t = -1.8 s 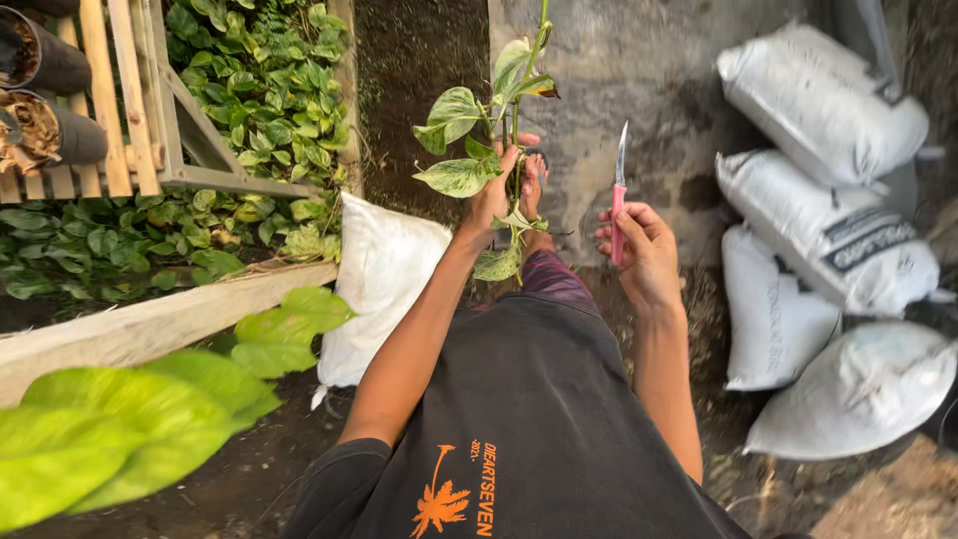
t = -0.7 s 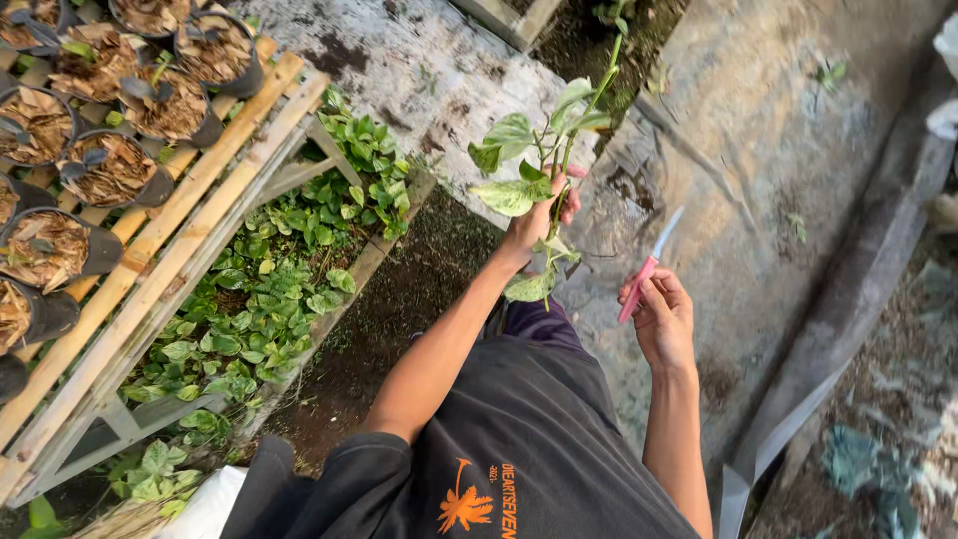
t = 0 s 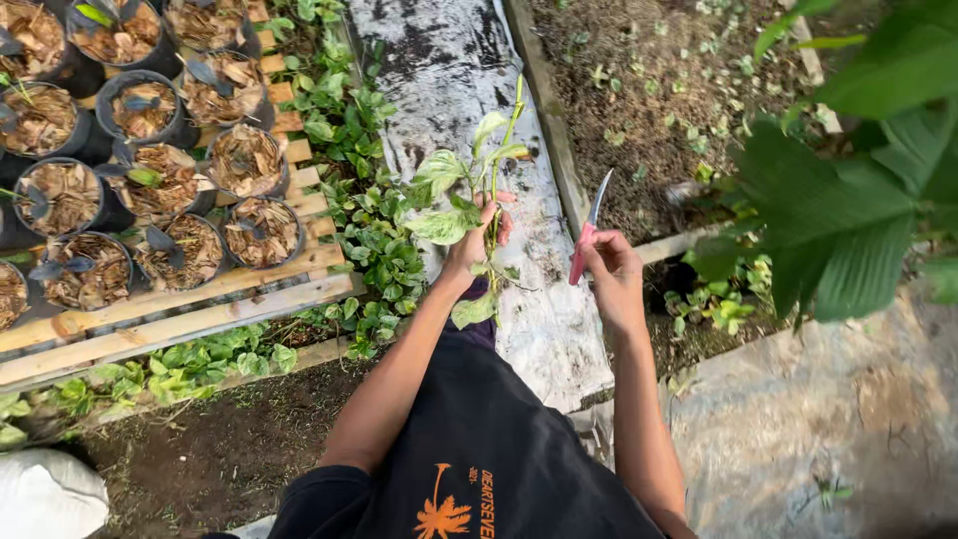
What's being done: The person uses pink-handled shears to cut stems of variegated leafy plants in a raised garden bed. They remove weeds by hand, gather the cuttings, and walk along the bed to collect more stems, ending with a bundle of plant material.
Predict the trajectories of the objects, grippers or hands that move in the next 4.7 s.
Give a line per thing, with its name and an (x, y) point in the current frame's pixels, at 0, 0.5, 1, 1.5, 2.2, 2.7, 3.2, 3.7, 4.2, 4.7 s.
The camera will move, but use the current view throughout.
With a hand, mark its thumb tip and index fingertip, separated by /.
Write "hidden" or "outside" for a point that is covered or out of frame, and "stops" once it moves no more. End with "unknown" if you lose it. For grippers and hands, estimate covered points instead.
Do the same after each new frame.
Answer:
pink-handled knife: (588, 231) outside outside outside outside outside outside outside outside outside
variegated pothos stem cuttings: (479, 207) outside outside outside outside outside outside outside outside outside
left hand: (491, 205)/(507, 203) outside outside outside outside outside outside outside outside outside
right hand: (583, 246)/(583, 249) outside outside outside outside outside outside outside outside outside

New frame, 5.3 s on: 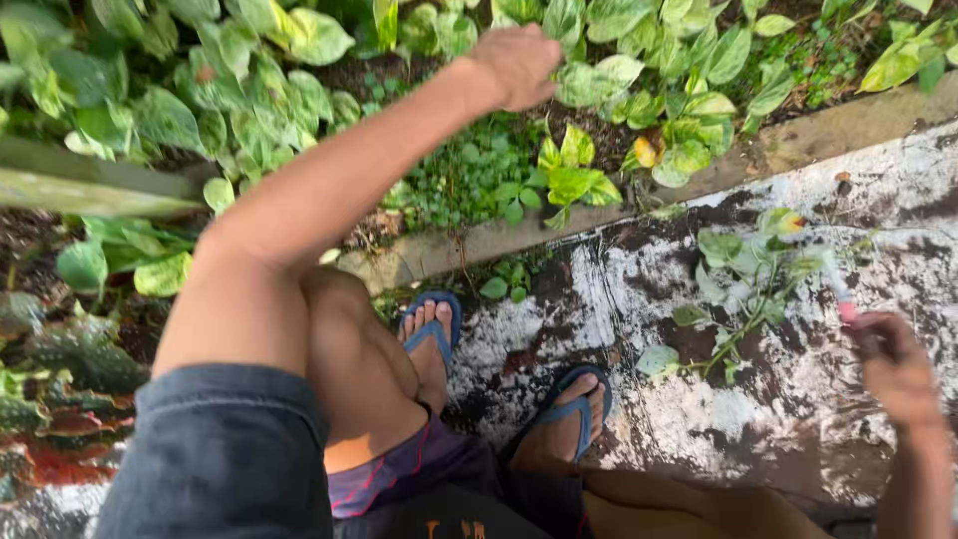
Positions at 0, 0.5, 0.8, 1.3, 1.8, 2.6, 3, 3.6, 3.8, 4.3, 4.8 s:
pink-handled knife: (844, 304) (843, 131) (755, 180) (784, 154) (768, 154) stops
large clump of small-leaved weeds: (464, 168) (464, 168) (464, 168) (464, 168) (464, 168) (464, 168) (408, 150) (466, 107) (442, 155) (428, 124) (489, 111)
left hand: (552, 93)/(524, 87) (464, 179)/(438, 142) (453, 184)/(444, 138) (483, 167)/(473, 122) (420, 138)/(423, 148) (380, 159)/(367, 156) (376, 228)/(358, 235) (354, 213)/(339, 215) (361, 235)/(333, 238) (299, 289)/(289, 295) (352, 279)/(341, 281)
right hand: (855, 335)/(859, 322) (864, 157)/(874, 151) (756, 198)/(756, 199) (784, 141)/(778, 160) (788, 135)/(788, 134) (445, 165)/(432, 126) (444, 188)/(433, 159) (493, 93)/(480, 78) (447, 175)/(447, 136) (435, 122)/(439, 97) (488, 109)/(485, 99)

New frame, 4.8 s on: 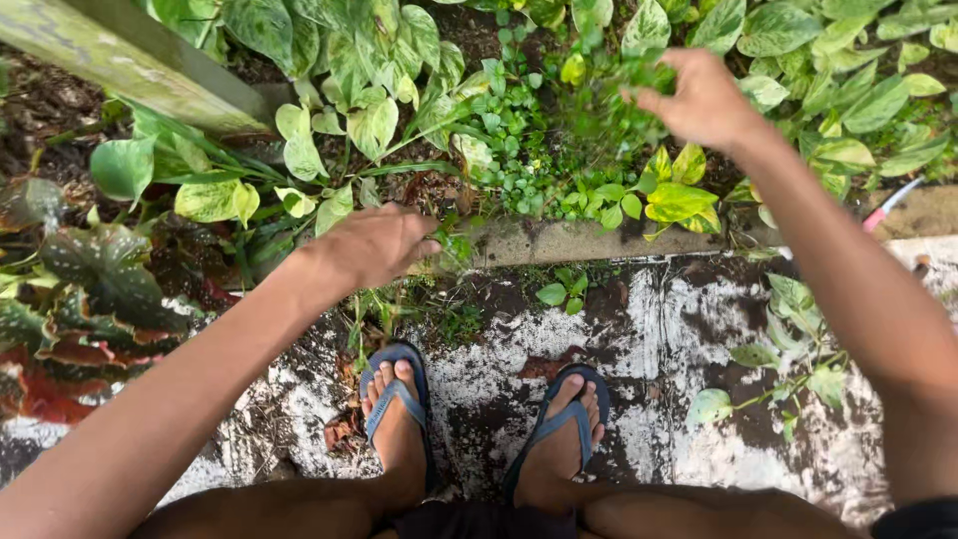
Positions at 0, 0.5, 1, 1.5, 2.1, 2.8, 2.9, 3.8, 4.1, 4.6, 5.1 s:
large clump of small-leaved weeds: (617, 105) (529, 132) (520, 145) (523, 111) (537, 119) (514, 137) (527, 121) (535, 136) (506, 171) (601, 86) (345, 213)
left hand: (441, 253)/(422, 253) (458, 314)/(436, 311) (455, 279)/(441, 272) (456, 269)/(432, 271) (437, 272)/(422, 269) (422, 273)/(411, 266) (427, 270)/(415, 262) (450, 234)/(444, 227) (450, 204)/(452, 192) (444, 149)/(449, 152) (409, 204)/(393, 138)
right hand: (629, 100)/(625, 90) (521, 169)/(546, 124) (538, 168)/(550, 168) (516, 146)/(535, 119) (539, 153)/(561, 132) (514, 157)/(533, 149) (515, 152)/(525, 141) (540, 177)/(554, 130) (542, 206)/(544, 179) (605, 113)/(629, 86) (451, 181)/(436, 176)

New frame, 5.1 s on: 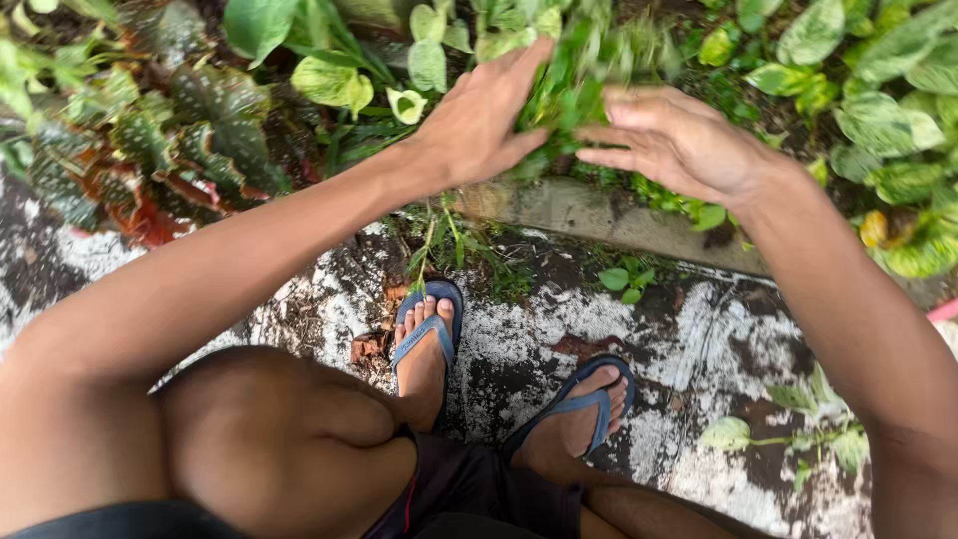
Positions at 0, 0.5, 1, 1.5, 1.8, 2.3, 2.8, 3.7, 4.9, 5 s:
large clump of small-leaved weeds: (576, 82) (299, 283) (355, 260) stops
small bunch of weeds with soil-covered roots: hidden (659, 158) (659, 158) (666, 141) (676, 144) (686, 91) (640, 137) (728, 93) (742, 124) (735, 114)
left hand: (534, 130)/(545, 54) (307, 299)/(308, 254) (541, 219)/(540, 207) (557, 138)/(609, 109) (558, 144)/(615, 120) (546, 129)/(533, 114) (517, 104)/(564, 101) (518, 110)/(563, 101) (536, 109)/(569, 103) (539, 109)/(571, 105)
right hand: (606, 110)/(577, 106) (694, 95)/(696, 73) (613, 162)/(640, 97) (661, 156)/(662, 155) (628, 177)/(657, 139) (663, 118)/(662, 98) (644, 167)/(621, 155) (705, 121)/(717, 86) (705, 164)/(741, 144) (719, 152)/(739, 146)

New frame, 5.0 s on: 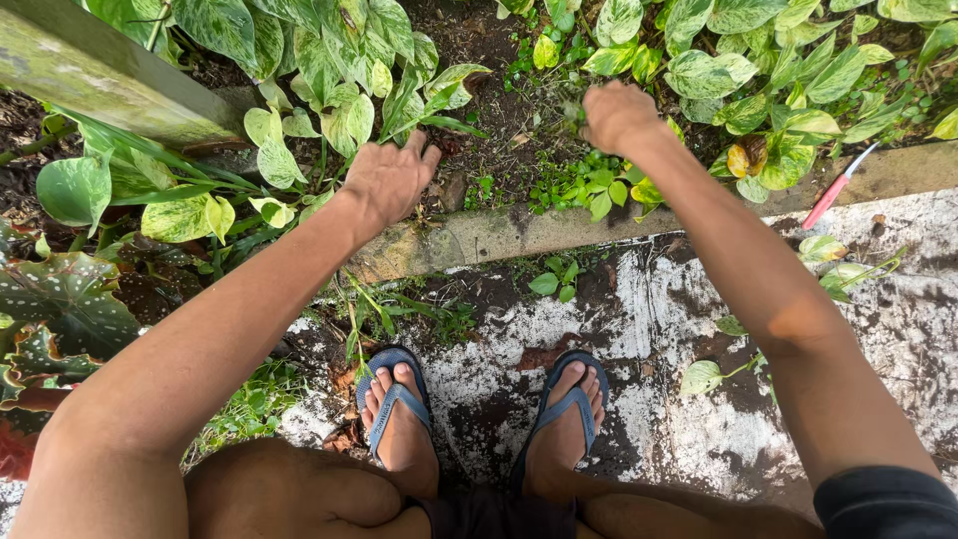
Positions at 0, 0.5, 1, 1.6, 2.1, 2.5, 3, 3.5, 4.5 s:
small bunch of weeds with soil-covered roots: (576, 115) (584, 132) (562, 154) (577, 132) (572, 176) (573, 185) (585, 173) (557, 167) (485, 159)
left hand: (407, 164)/(437, 147) (419, 164)/(444, 144) (442, 190)/(464, 156) (452, 183)/(481, 158) (449, 179)/(473, 158) (444, 192)/(472, 170) (438, 190)/(466, 172) (434, 189)/(462, 173) (433, 192)/(439, 181)
right hand: (587, 140)/(602, 128) (544, 161)/(598, 136) (581, 180)/(576, 158) (571, 134)/(578, 114) (550, 196)/(603, 190) (572, 189)/(581, 178) (594, 178)/(614, 165) (568, 186)/(581, 176) (526, 181)/(515, 164)

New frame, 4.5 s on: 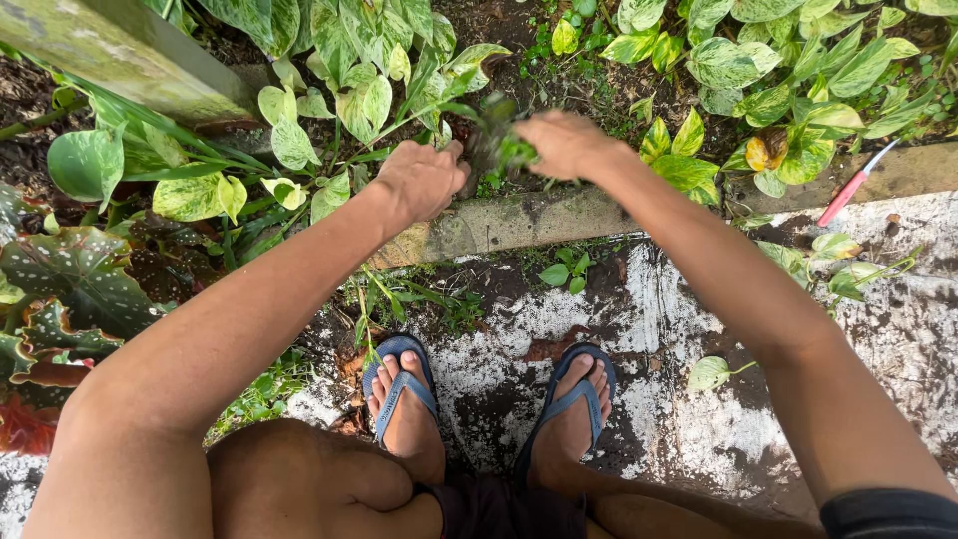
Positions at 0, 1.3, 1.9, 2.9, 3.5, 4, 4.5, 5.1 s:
small bunch of weeds with soil-covered roots: (498, 144) (554, 124) (551, 132) (530, 139) (597, 82) (588, 69) (619, 70) (586, 63)
left hand: (445, 176)/(451, 165) (445, 178)/(473, 152) (449, 171)/(477, 156) (441, 176)/(470, 165) (437, 178)/(459, 169) (425, 181)/(446, 173) (425, 180)/(455, 175) (409, 189)/(420, 183)
right hand: (539, 168)/(528, 150) (591, 147)/(580, 109) (573, 159)/(569, 119) (562, 136)/(541, 118) (603, 107)/(617, 70) (561, 64)/(612, 31) (597, 50)/(650, 37) (569, 60)/(606, 20)

